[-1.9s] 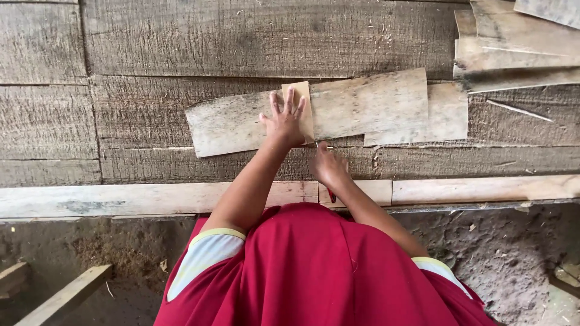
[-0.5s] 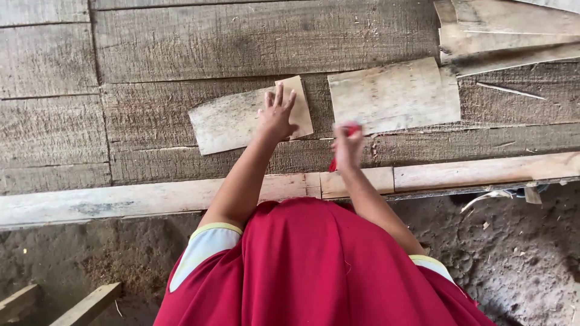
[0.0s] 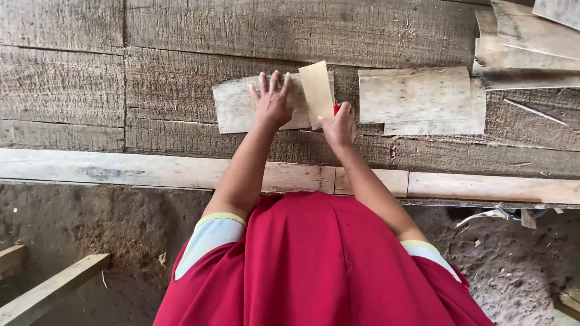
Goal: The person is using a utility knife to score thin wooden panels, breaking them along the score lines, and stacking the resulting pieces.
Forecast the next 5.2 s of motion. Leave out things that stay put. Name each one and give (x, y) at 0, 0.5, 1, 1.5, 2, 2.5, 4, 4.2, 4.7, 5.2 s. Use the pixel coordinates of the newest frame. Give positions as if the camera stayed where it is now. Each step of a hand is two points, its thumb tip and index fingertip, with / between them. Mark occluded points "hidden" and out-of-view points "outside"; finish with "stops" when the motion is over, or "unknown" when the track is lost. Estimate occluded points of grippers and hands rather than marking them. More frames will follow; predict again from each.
red utility knife: (337, 112) (366, 129) (344, 124) (333, 132) (330, 141) (355, 138) (339, 135) (339, 136) (350, 139) (335, 121)
small tan rectangular wooden template: (317, 94) (381, 81) (333, 86) (310, 102) (311, 104) (312, 107) stops
pale short veneer piece with grey stains: (270, 103) (308, 68) (277, 94) (275, 101) (275, 111) stops
left hand: (291, 109)/(288, 76) (290, 58)/(290, 50) (264, 108)/(250, 116) (289, 115)/(291, 104) (309, 129)/(306, 93) (303, 130)/(306, 94) (306, 131)/(313, 97) (305, 131)/(313, 97) (302, 133)/(316, 102) (310, 139)/(319, 103)
right hand: (320, 120)/(337, 109) (365, 109)/(371, 111) (335, 111)/(343, 107) (322, 127)/(326, 123) (319, 142)/(326, 131) (347, 132)/(349, 127) (327, 137)/(333, 131) (327, 137)/(332, 131) (340, 132)/(346, 122) (330, 109)/(336, 109)

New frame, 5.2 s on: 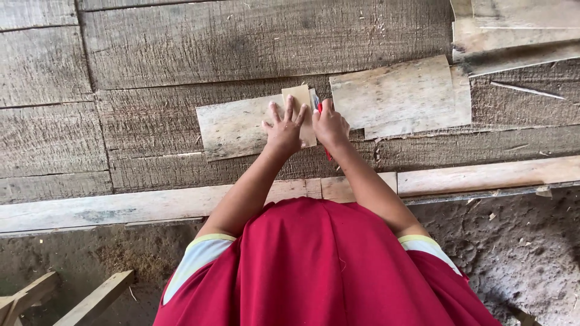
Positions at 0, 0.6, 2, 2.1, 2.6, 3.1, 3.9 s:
red utility knife: (322, 122) (317, 137) (322, 134) (317, 125) (318, 132) (323, 164) (314, 118)
small tan rectangular wooden template: (300, 115) (293, 113) stops
right hand: (314, 111)/(321, 110) (305, 107)/(315, 101) (320, 118)/(325, 114) (311, 108)/(318, 104) (304, 105)/(315, 101) (315, 139)/(319, 135) (309, 100)/(317, 93)

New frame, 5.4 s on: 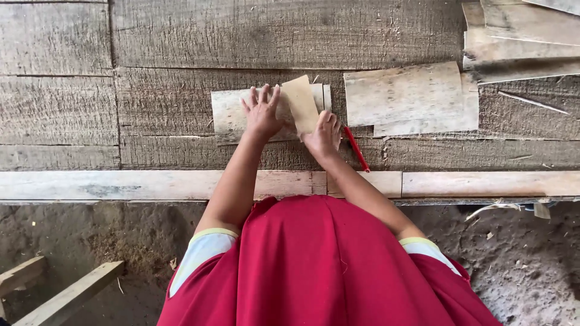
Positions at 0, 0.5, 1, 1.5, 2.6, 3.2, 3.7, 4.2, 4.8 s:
red utility knife: (355, 148) (355, 148) (355, 148) (355, 148) (355, 148) (355, 148) (355, 148) (355, 148) (356, 129)
small tan rectangular wooden template: (302, 107) (315, 106) (315, 106) (315, 106) (337, 82) (267, 89) (307, 90) (307, 90) (293, 89)
pale short veneer piece with grey stains: (267, 114) (259, 120) (248, 132) (248, 132) hidden (227, 143) (130, 147) (99, 143) (99, 143)
speckled short veneer piece: (403, 95) (403, 95) (389, 106) (408, 107) (281, 104) (177, 108) (98, 108) (83, 109) (83, 109)
pale short veneer piece: (433, 122) (433, 122) (430, 133) (409, 139) (285, 138) (187, 143) (111, 143) (95, 135) (95, 135)
left hand: (283, 123)/(278, 87) (298, 106)/(302, 96) (330, 121)/(320, 108) (340, 123)/(333, 112) (250, 108)/(244, 104) (167, 109)/(166, 102) (125, 109)/(114, 99) (191, 96)/(179, 75) (283, 115)/(275, 94)
right hand: (299, 130)/(322, 111) (338, 134)/(341, 125) (404, 126)/(423, 125) (412, 125)/(420, 126) (314, 117)/(324, 120) (294, 98)/(296, 100) (230, 97)/(237, 76) (255, 108)/(258, 100) (353, 137)/(360, 126)

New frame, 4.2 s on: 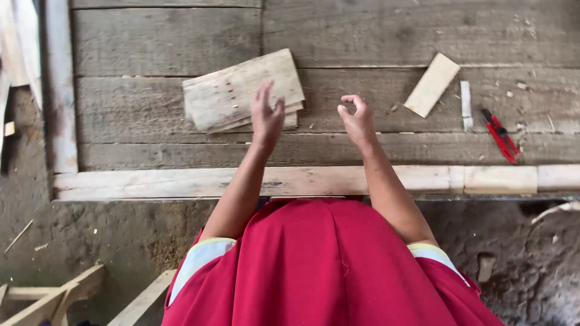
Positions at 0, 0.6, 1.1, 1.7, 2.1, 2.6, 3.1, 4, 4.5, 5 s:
red utility knife: (499, 136) (460, 126) (441, 132) (489, 125) (556, 117) (546, 116) (559, 114) outside outside (534, 74)
small tan rectangular wooden template: (431, 85) (385, 88) (389, 99) (392, 96) (483, 88) (466, 96) (468, 140) (448, 161) stops
long stained veneer strip: hidden hidden hidden hidden hidden hidden hidden outside outside (538, 33)
narrow veneer offcut: (466, 100) (466, 100) (466, 100) (504, 116) outside stops
left hand: (282, 100)/(274, 79) (358, 115)/(351, 94) (358, 114)/(354, 108) (376, 127)/(368, 112) (444, 127)/(444, 96) (433, 122)/(430, 98) (439, 132)/(436, 119) (514, 25)/outside (460, 32)/(441, 8) (378, 66)/(382, 64)
right hand: (339, 109)/(341, 100) (433, 135)/(441, 123) (405, 136)/(410, 129) (434, 122)/(443, 121) (494, 113)/(502, 114) (476, 117)/(487, 111) (490, 104)/(489, 114) outside outside (463, 76)/(470, 79)

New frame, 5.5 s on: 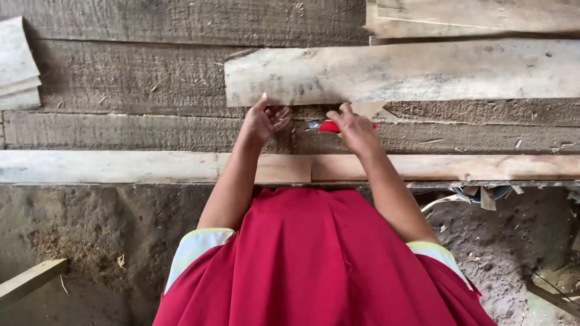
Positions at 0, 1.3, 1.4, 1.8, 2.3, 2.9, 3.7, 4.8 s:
red utility knife: (337, 127) (324, 138) (327, 135) (314, 98) (318, 109) (313, 115) (323, 109) (324, 101)
small tan rectangular wooden template: (367, 110) (343, 133) (341, 132) (321, 78) (323, 87) (323, 96) (319, 104) (316, 102)
long stained veneer strip: (403, 73) (424, 80) (420, 77) (422, 78) (466, 87) stops
left hand: (264, 94)/(274, 101) (263, 100)/(269, 105) (265, 105)/(271, 112) (280, 109)/(280, 110) (305, 117)/(298, 88) (298, 126)/(300, 93) stops
right hand: (348, 126)/(333, 117) (328, 155)/(333, 131) (327, 156)/(329, 132) (308, 114)/(320, 93) (312, 118)/(319, 98) (308, 125)/(309, 102) (316, 119)/(327, 103) (317, 118)/(327, 99)

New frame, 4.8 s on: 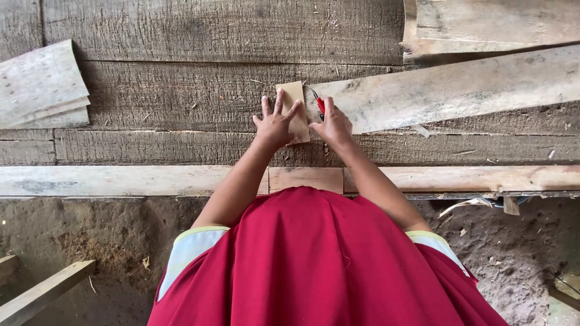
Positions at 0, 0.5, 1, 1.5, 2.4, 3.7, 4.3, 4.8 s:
left hand: (291, 134)/(296, 101) (295, 146)/(293, 92) (296, 146)/(295, 94) (296, 143)/(298, 101) (300, 139)/(304, 98) stops
right hand: (313, 124)/(322, 104) (311, 131)/(321, 109) (311, 133)/(321, 110) (317, 112)/(324, 107) (312, 123)/(326, 103) (318, 123)/(328, 101) (318, 105)/(324, 101) (318, 114)/(326, 101)

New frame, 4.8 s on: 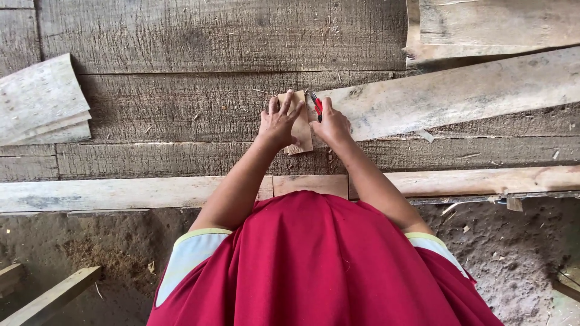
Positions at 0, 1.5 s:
red utility knife: (318, 108) (318, 124)

